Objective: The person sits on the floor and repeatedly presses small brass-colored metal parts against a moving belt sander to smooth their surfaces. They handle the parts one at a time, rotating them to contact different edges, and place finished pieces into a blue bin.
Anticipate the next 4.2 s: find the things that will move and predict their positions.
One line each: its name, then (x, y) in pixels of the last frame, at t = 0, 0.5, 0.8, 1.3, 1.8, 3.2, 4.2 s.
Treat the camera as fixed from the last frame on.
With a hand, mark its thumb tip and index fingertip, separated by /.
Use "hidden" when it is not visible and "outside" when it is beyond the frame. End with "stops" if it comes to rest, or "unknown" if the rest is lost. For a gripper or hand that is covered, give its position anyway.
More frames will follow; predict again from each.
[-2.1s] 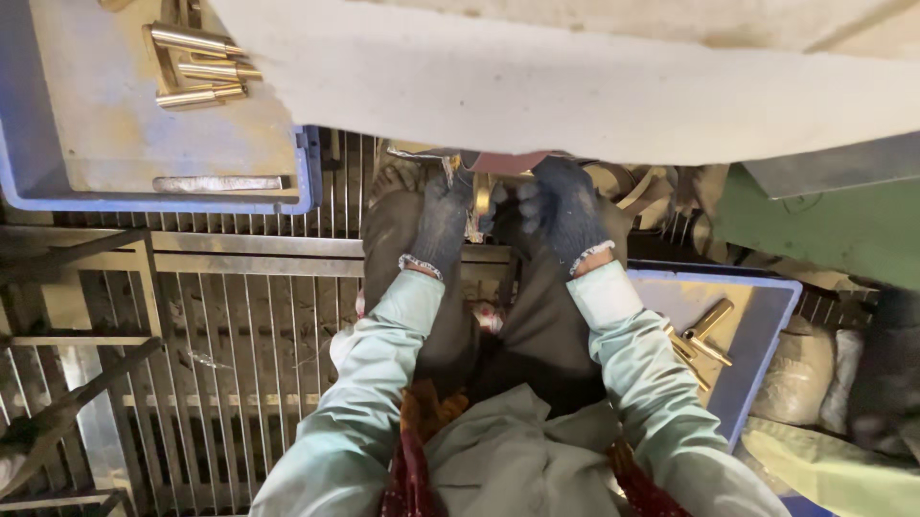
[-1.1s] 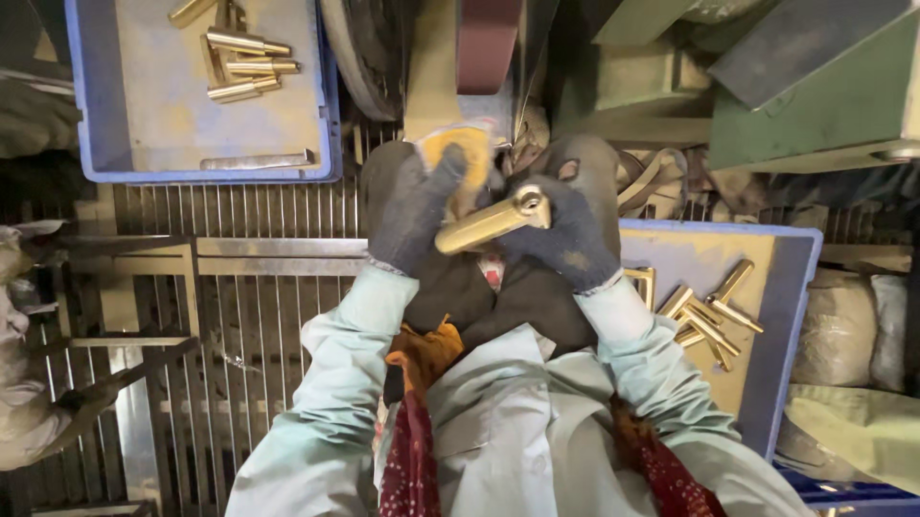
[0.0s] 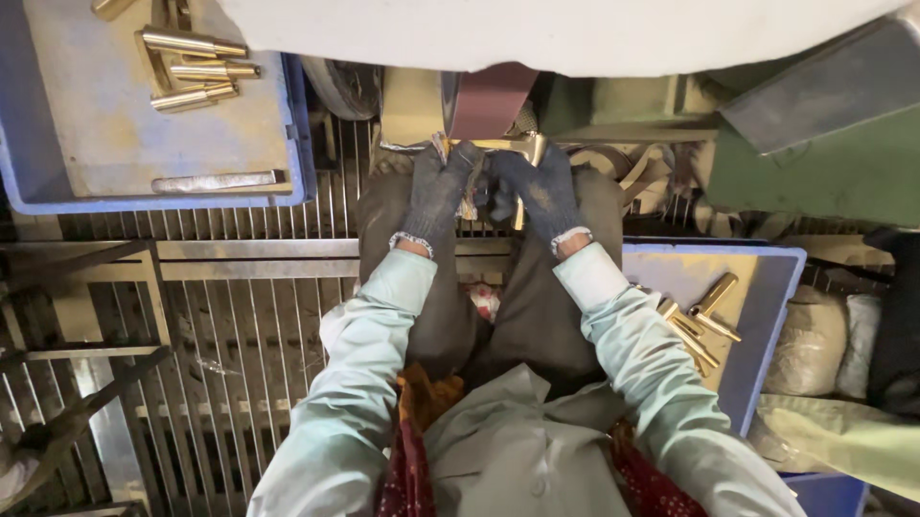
brass lever handle: (499, 145) (486, 152) (478, 149) (537, 195) (513, 148) (519, 145) (479, 142)
yellow-stained cloth pad: (443, 146) (432, 157) (426, 156) (480, 187) (460, 144) (436, 146) (424, 149)
left hand: (472, 145)/(473, 151) (460, 153)/(461, 166) (459, 153)/(462, 158) (506, 214)/(508, 172) (493, 149)/(494, 155) (467, 140)/(468, 149) (458, 149)/(458, 156)
right hand: (499, 156)/(498, 164) (487, 154)/(487, 158) (484, 154)/(485, 158) (530, 205)/(544, 189) (516, 158)/(519, 159) (488, 148)/(491, 153) (483, 143)/(487, 149)

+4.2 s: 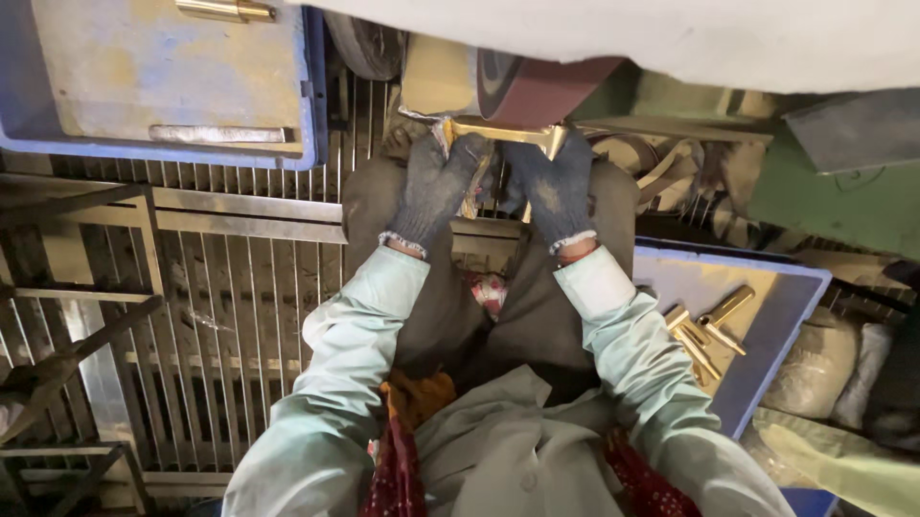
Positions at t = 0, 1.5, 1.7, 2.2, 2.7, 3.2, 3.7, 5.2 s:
brass lever handle: (506, 134) (491, 129) (482, 132) (486, 128) (530, 141) (526, 226) (547, 154) (534, 149)
yellow-stained cloth pad: (446, 135) (471, 181) (456, 166) (428, 137) (449, 122) (461, 223) (475, 163) (436, 122)
left hand: (482, 139)/(481, 146) (516, 196)/(483, 147) (503, 174)/(475, 135) (464, 130)/(466, 120) (469, 113)/(483, 124) (487, 261)/(489, 205) (503, 172)/(513, 164) (467, 115)/(473, 121)
right hand: (511, 136)/(514, 143) (508, 151)/(504, 129) (502, 144)/(506, 121) (499, 130)/(503, 122) (500, 128)/(502, 129) (543, 287)/(568, 228) (600, 162)/(550, 187) (559, 114)/(523, 144)

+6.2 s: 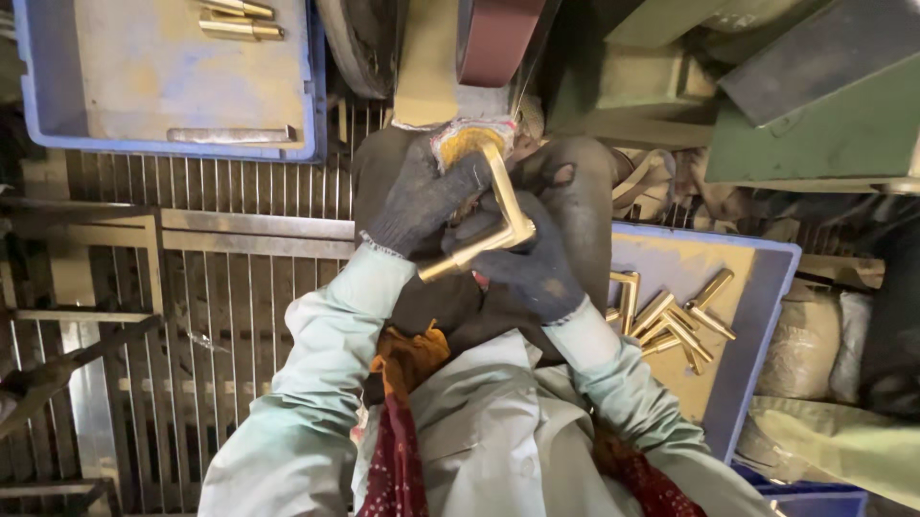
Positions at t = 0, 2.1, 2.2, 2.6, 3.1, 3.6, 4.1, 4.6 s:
brass lever handle: (506, 213) (188, 37) stops
brass lever handle: (628, 290) hidden hidden (661, 270) (611, 217) (526, 197) (514, 128) (502, 111)
yellow-stained cloth pad: (466, 144) (252, 75) (308, 107) (329, 113) (547, 238) (479, 184) (460, 125) (446, 111)
left hand: (490, 163)/(494, 146) (262, 69)/(263, 60) (303, 94)/(310, 83) (340, 105)/(343, 93) (573, 273)/(567, 217) (497, 200)/(507, 187) (488, 137)/(493, 137) (476, 112)/(477, 120)
right hand: (482, 259)/(486, 198) (603, 272)/(633, 273) (607, 270)/(635, 271) (660, 265)/(677, 255) (612, 239)/(626, 195) (524, 202)/(534, 180) (511, 144)/(503, 145) (498, 123)/(495, 128)

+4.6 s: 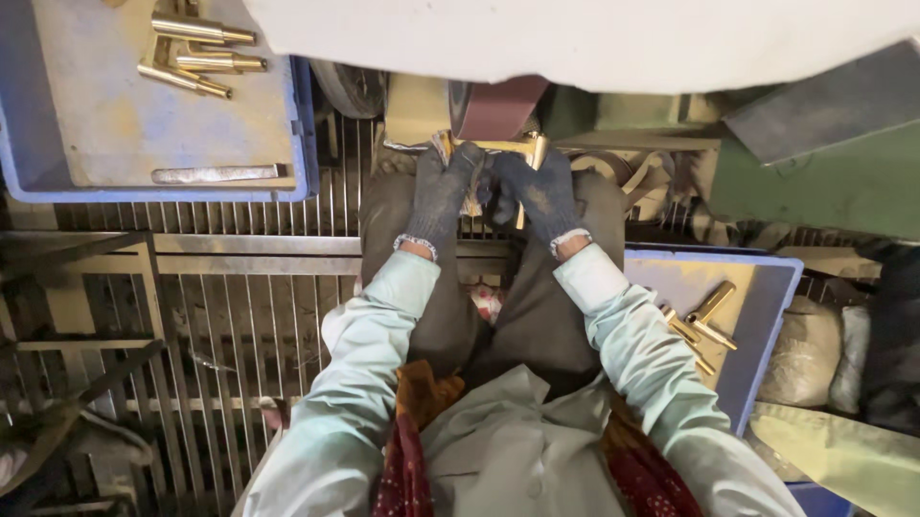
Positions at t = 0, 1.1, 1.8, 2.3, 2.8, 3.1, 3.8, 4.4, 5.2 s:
brass lever handle: (502, 146) (521, 209) (520, 155) (515, 146) (523, 147) (506, 146) (525, 144) (515, 148) (508, 153)
yellow-stained cloth pad: (444, 145) (459, 206) (468, 148) (459, 144) (454, 147) (452, 148) (443, 142) (429, 146) (425, 153)
left hand: (475, 147)/(476, 152) (493, 238)/(484, 182) (502, 153)/(502, 160) (494, 144)/(493, 148) (485, 142)/(489, 146) (486, 153)/(485, 154) (471, 139)/(470, 149) (462, 140)/(464, 144) (458, 151)/(457, 166)
right hand: (498, 159)/(496, 161) (517, 212)/(536, 188) (523, 165)/(522, 174) (514, 153)/(513, 160) (507, 154)/(508, 160) (509, 150)/(516, 156) (492, 144)/(494, 156) (481, 144)/(488, 148) (480, 150)/(484, 159)

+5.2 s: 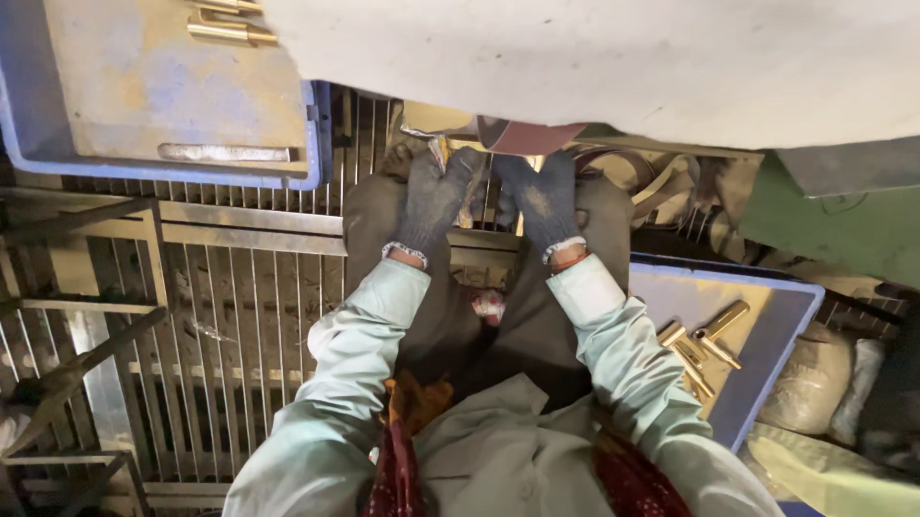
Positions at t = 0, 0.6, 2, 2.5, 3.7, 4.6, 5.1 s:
brass lever handle: (529, 159) (522, 231) (486, 136) (522, 153) (533, 151) (513, 153) (515, 153)
yellow-stained cloth pad: (440, 151) (460, 241) (425, 147) (448, 132) (457, 135) (428, 134) (427, 138)
left hand: (475, 152)/(472, 167) (499, 277)/(483, 217) (458, 137)/(458, 131) (471, 126)/(487, 131) (483, 139)/(487, 141) (458, 130)/(463, 123) (457, 132)/(459, 125)
right hand: (500, 154)/(502, 164) (567, 180)/(549, 177) (490, 141)/(495, 138) (493, 146)/(506, 131) (560, 130)/(528, 139) (550, 129)/(508, 149) (554, 122)/(510, 145)

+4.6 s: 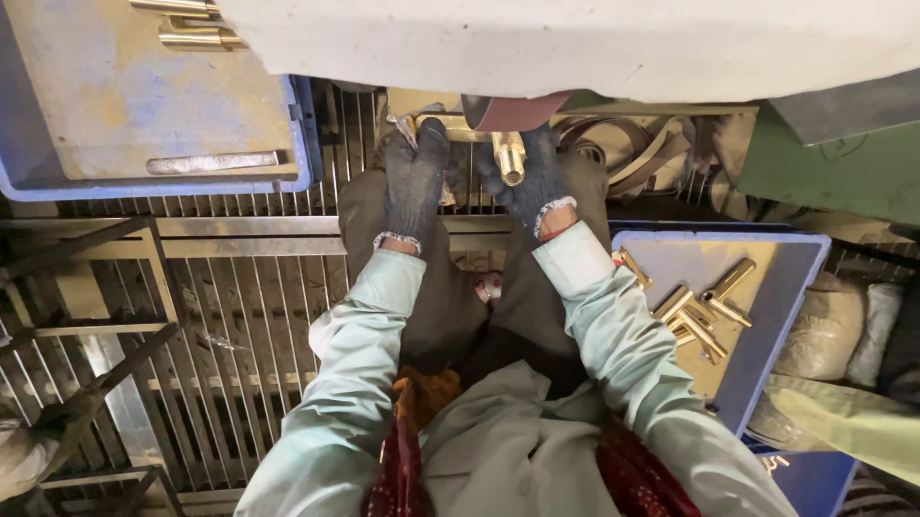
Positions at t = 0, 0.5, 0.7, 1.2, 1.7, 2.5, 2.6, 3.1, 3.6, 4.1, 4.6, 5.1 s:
brass lever handle: (496, 141) (497, 141) (507, 140) (526, 141) (504, 263) (484, 170) (487, 168) (336, 177) (126, 57) stops
brass lever handle: (630, 267) (630, 267) (630, 267) (630, 267) (630, 267) (630, 267) (630, 267) (636, 276) (641, 284) (697, 260) (502, 240) (480, 160)
yellow-stained cloth pad: (407, 131) (406, 135) (417, 130) (447, 132) (466, 195) (449, 135) (449, 136) (250, 149) (249, 110) (416, 174) (464, 225) (446, 172)
left hand: (436, 123)/(442, 115) (435, 125)/(438, 119) (445, 126)/(450, 128) (478, 128)/(485, 135) (491, 209)/(504, 182) (467, 133)/(479, 135) (467, 133)/(479, 135) (294, 164)/(269, 125) (264, 112)/(253, 90) (435, 194)/(439, 157) (481, 240)/(501, 231) (458, 154)/(471, 153)
right hand: (532, 112)/(492, 138) (534, 105)/(492, 133) (525, 115)/(505, 120) (559, 119)/(528, 133) (466, 309)/(470, 249) (474, 191)/(451, 183) (475, 186)/(452, 179) (576, 223)/(574, 210) (620, 305)/(632, 314) (689, 285)/(708, 261) (548, 272)/(551, 224) (542, 147)/(534, 166)

